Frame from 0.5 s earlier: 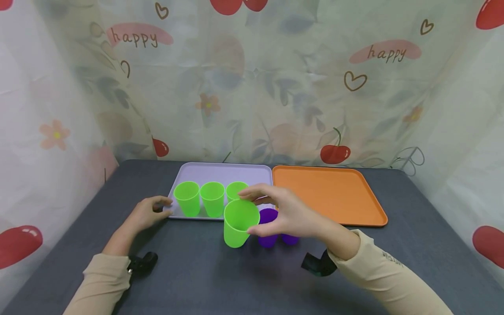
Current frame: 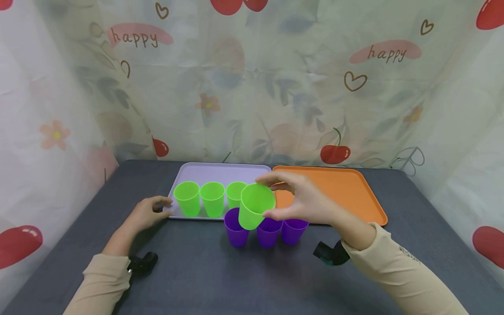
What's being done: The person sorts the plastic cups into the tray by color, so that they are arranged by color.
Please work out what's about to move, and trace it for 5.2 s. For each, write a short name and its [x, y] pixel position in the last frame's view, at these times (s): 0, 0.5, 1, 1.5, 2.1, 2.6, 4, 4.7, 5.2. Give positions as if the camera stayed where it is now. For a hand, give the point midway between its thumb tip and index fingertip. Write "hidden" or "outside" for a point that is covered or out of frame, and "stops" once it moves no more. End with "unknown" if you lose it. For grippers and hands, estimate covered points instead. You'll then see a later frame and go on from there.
green plastic cup: [256, 206] [265, 196] [271, 187] [276, 184] [272, 189] [267, 195] [264, 200] stops
right hand: [260, 197] [270, 188] [276, 178] [280, 175] [273, 180] [268, 186] [299, 172] [366, 199] [372, 213]

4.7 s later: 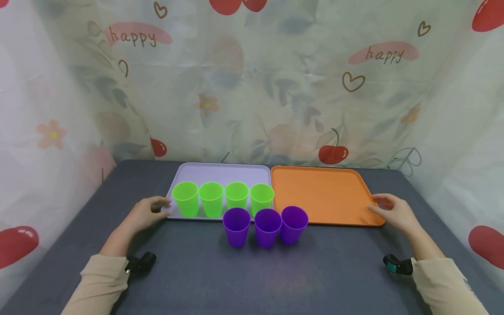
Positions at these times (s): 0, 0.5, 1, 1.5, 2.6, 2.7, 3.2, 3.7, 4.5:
purple plastic cup: [236, 227] [236, 227] [236, 227] [236, 227] [231, 214] [232, 210] [243, 190] [262, 179] [287, 182]
left hand: [175, 206] [175, 206] [166, 187] [229, 210] [237, 206] [237, 203] [248, 186] [265, 177] [288, 178]
right hand: [364, 199] [369, 213] stops

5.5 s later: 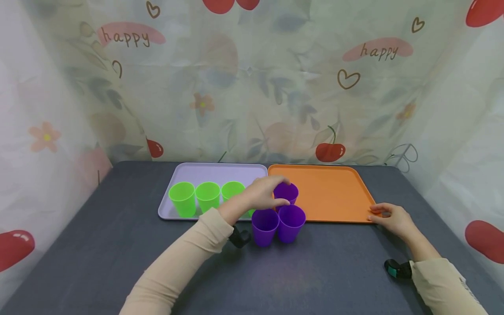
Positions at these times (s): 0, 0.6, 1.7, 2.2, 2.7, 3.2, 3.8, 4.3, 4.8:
purple plastic cup: [265, 227] [265, 227] [265, 227] [265, 227] [265, 226] [265, 227] [263, 222] [264, 209] [272, 190]
left hand: [288, 193] [288, 191] [275, 190] [265, 214] [266, 220] [267, 219] [265, 215] [266, 204] [274, 186]

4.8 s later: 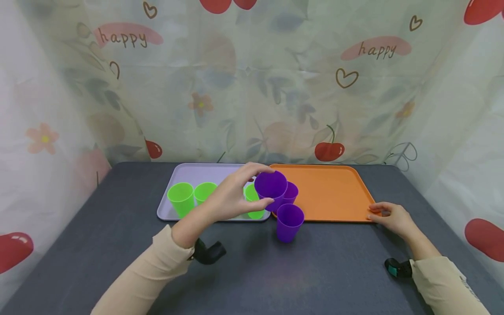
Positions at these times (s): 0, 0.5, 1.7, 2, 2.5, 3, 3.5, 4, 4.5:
purple plastic cup: [271, 190] [282, 179] [313, 187] [314, 194] [310, 199] stops
left hand: [272, 186] [282, 178] [311, 184] [312, 189] [309, 192] [311, 191] [306, 188] [294, 202] [286, 212]

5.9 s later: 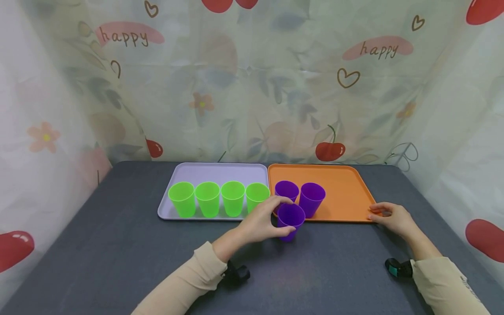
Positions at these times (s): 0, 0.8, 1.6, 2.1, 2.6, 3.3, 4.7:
purple plastic cup: [291, 222] [295, 219] [317, 214] [330, 204] [339, 200] [341, 201] [336, 201]
left hand: [291, 214] [296, 213] [317, 209] [329, 199] [338, 195] [340, 196] [332, 192]

